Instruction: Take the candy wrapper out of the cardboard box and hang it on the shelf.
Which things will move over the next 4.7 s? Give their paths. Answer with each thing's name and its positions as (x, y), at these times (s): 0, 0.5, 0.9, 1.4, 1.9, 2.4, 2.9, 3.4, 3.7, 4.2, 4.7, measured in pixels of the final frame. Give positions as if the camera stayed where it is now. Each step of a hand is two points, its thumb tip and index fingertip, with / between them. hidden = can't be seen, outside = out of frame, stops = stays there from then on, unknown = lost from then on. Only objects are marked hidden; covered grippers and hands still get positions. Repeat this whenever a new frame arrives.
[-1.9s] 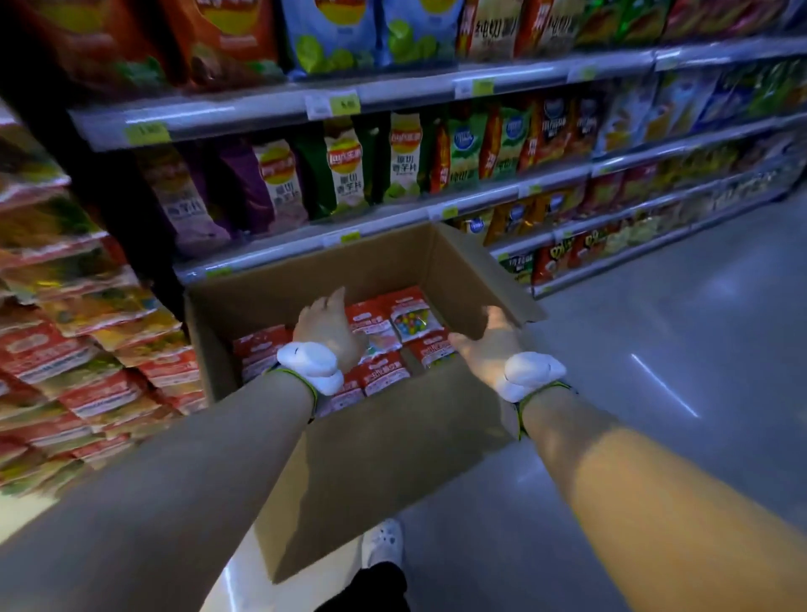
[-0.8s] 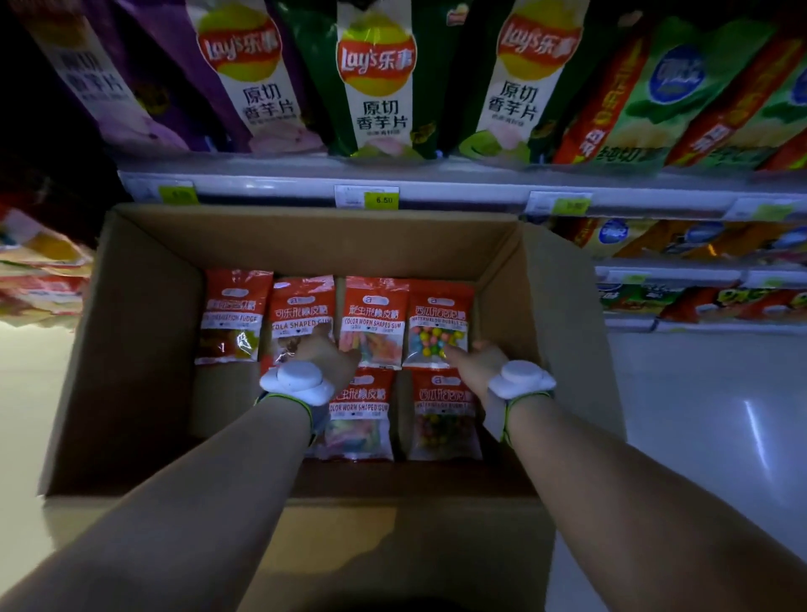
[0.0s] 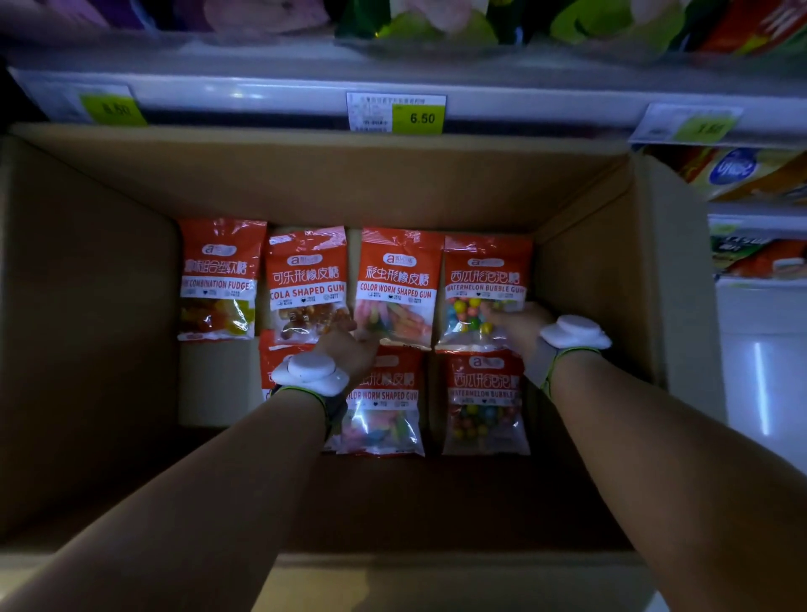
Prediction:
red watermelon bubble gum bag: (484, 293) (417, 296) (342, 309) (323, 312) (279, 320) (171, 401) hidden hidden hidden hidden hidden
red gummy worm bag: (397, 288) (397, 288) (407, 273) (411, 286) (403, 300) (436, 391) hidden hidden hidden hidden hidden
left hand: (371, 327)/(357, 326) (381, 301)/(377, 322) (351, 316)/(342, 313) (331, 321)/(323, 310) (285, 341)/(271, 324) (174, 469)/(166, 412) unknown
right hand: (482, 307)/(495, 313) (419, 334)/(414, 314) (382, 301)/(396, 301) (397, 303)/(421, 300) (375, 346)/(405, 313) (425, 486)/(433, 504) unknown

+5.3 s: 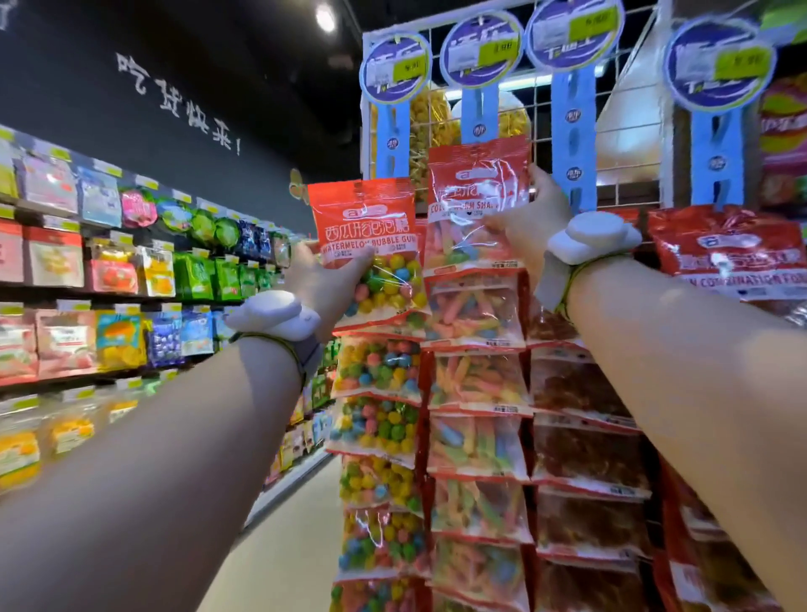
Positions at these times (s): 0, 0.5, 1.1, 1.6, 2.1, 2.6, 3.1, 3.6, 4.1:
red watermelon bubble gum bag: (369, 252) (369, 237) (381, 213) (388, 186) (392, 209) (388, 225) (379, 225) (379, 225) hidden
red gummy worm bag: (477, 206) (469, 201) (469, 223) (469, 225) (471, 224) (462, 224) (472, 221) (472, 221) hidden
left hand: (379, 238)/(338, 252) (366, 227)/(338, 234) (376, 202)/(358, 209) (379, 162)/(359, 176) (387, 190)/(374, 206) (388, 208)/(360, 194) (455, 251)/(395, 204) outside outside
right hand: (482, 214)/(517, 167) (471, 208)/(493, 186) (482, 227)/(501, 195) (484, 232)/(505, 196) (480, 233)/(508, 195) (477, 231)/(497, 204) (563, 299)/(609, 256) outside unknown

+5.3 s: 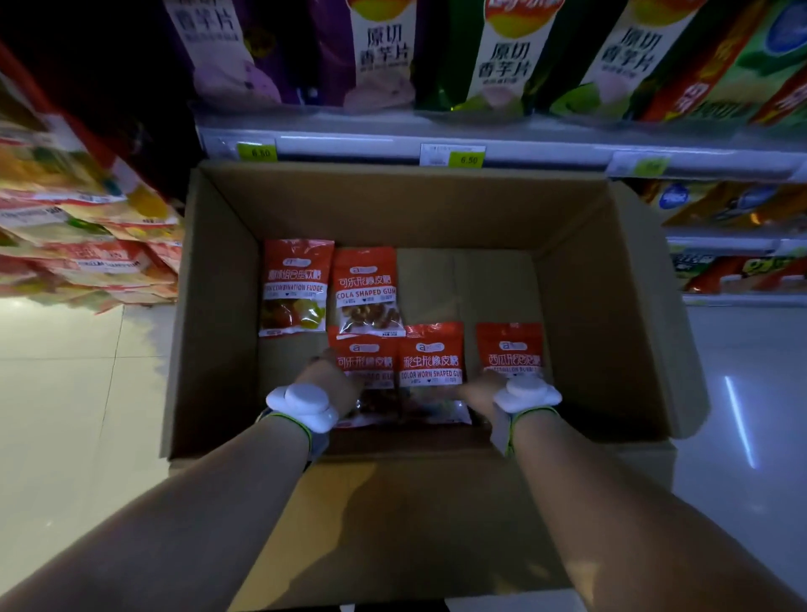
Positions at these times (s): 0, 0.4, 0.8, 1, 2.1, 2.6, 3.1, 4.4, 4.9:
red watermelon bubble gum bag: (511, 357) (511, 357) (505, 361) (502, 363) (345, 360) (342, 370) (336, 352) hidden hidden
red gummy worm bag: (431, 374) (431, 374) (431, 374) (431, 374) (427, 368) (431, 371) (448, 339) hidden hidden
left hand: (363, 373)/(349, 362) (393, 369)/(377, 353) (386, 365)/(379, 352) (389, 356)/(380, 346) (358, 372)/(345, 357) (351, 370)/(340, 359) (344, 352)/(332, 330) unknown

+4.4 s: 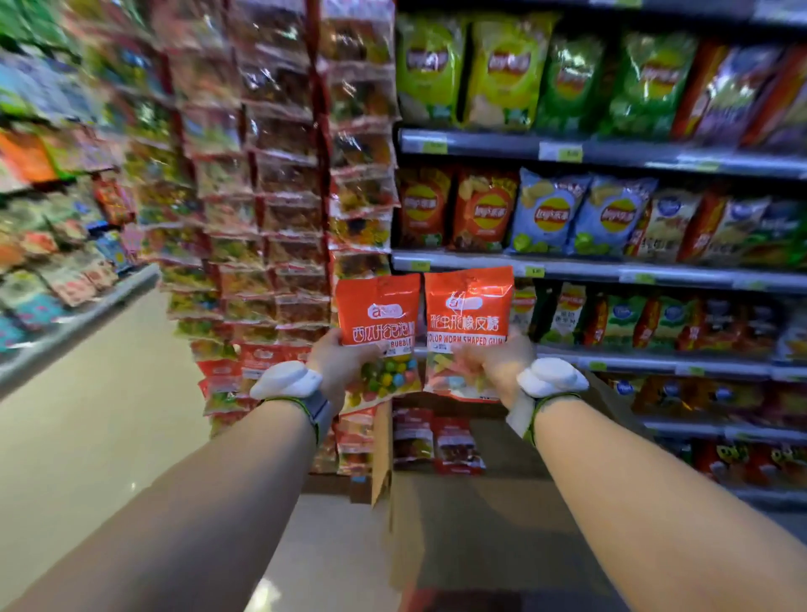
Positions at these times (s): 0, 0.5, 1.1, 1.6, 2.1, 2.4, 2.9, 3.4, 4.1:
red watermelon bubble gum bag: (380, 341) (176, 182) outside outside outside outside outside outside outside
red gummy worm bag: (467, 333) (273, 165) outside outside outside outside outside outside outside
left hand: (390, 347)/(373, 339) (187, 183)/(178, 177) outside outside outside outside outside outside outside
right hand: (454, 353)/(466, 342) (261, 186)/(286, 172) outside outside outside outside outside outside outside

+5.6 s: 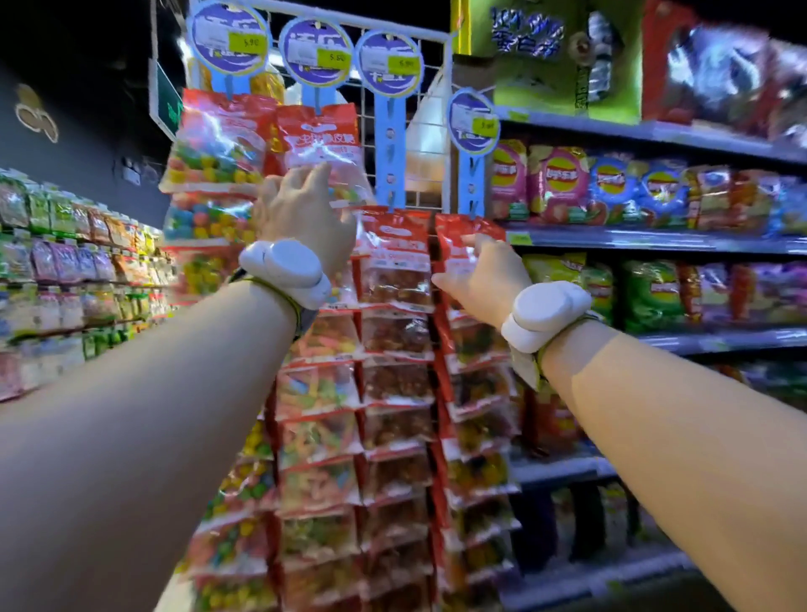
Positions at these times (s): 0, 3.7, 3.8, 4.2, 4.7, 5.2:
right hand: (431, 269)/(461, 236) outside outside unknown

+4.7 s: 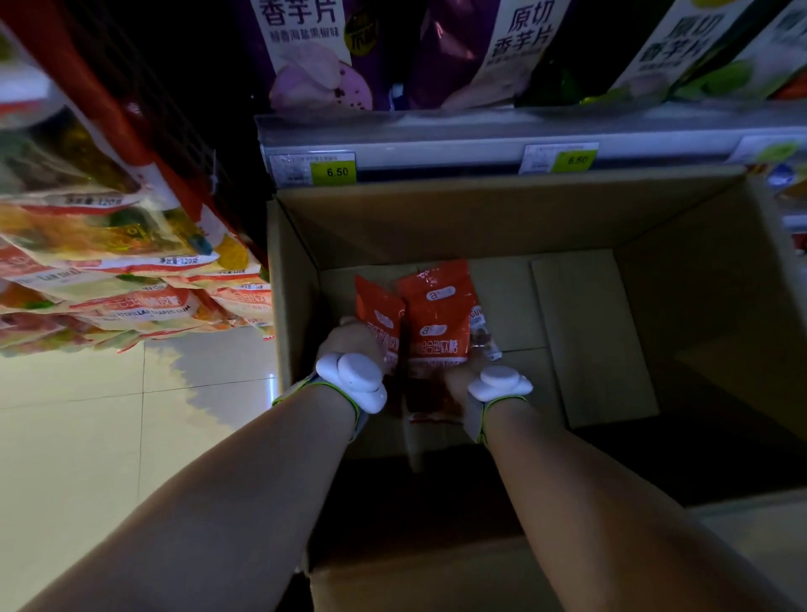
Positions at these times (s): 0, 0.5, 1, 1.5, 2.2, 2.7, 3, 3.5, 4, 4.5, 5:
red cola gummy bag: (380, 323) (392, 357) outside hidden hidden hidden hidden hidden hidden hidden hidden
red combination fudge bag: (436, 338) (497, 397) outside hidden hidden hidden hidden hidden hidden hidden hidden
left hand: (375, 337)/(368, 343) (402, 355)/(381, 326) outside/(307, 549) unknown
right hand: (434, 369)/(461, 349) (464, 412)/(489, 402) outside unknown

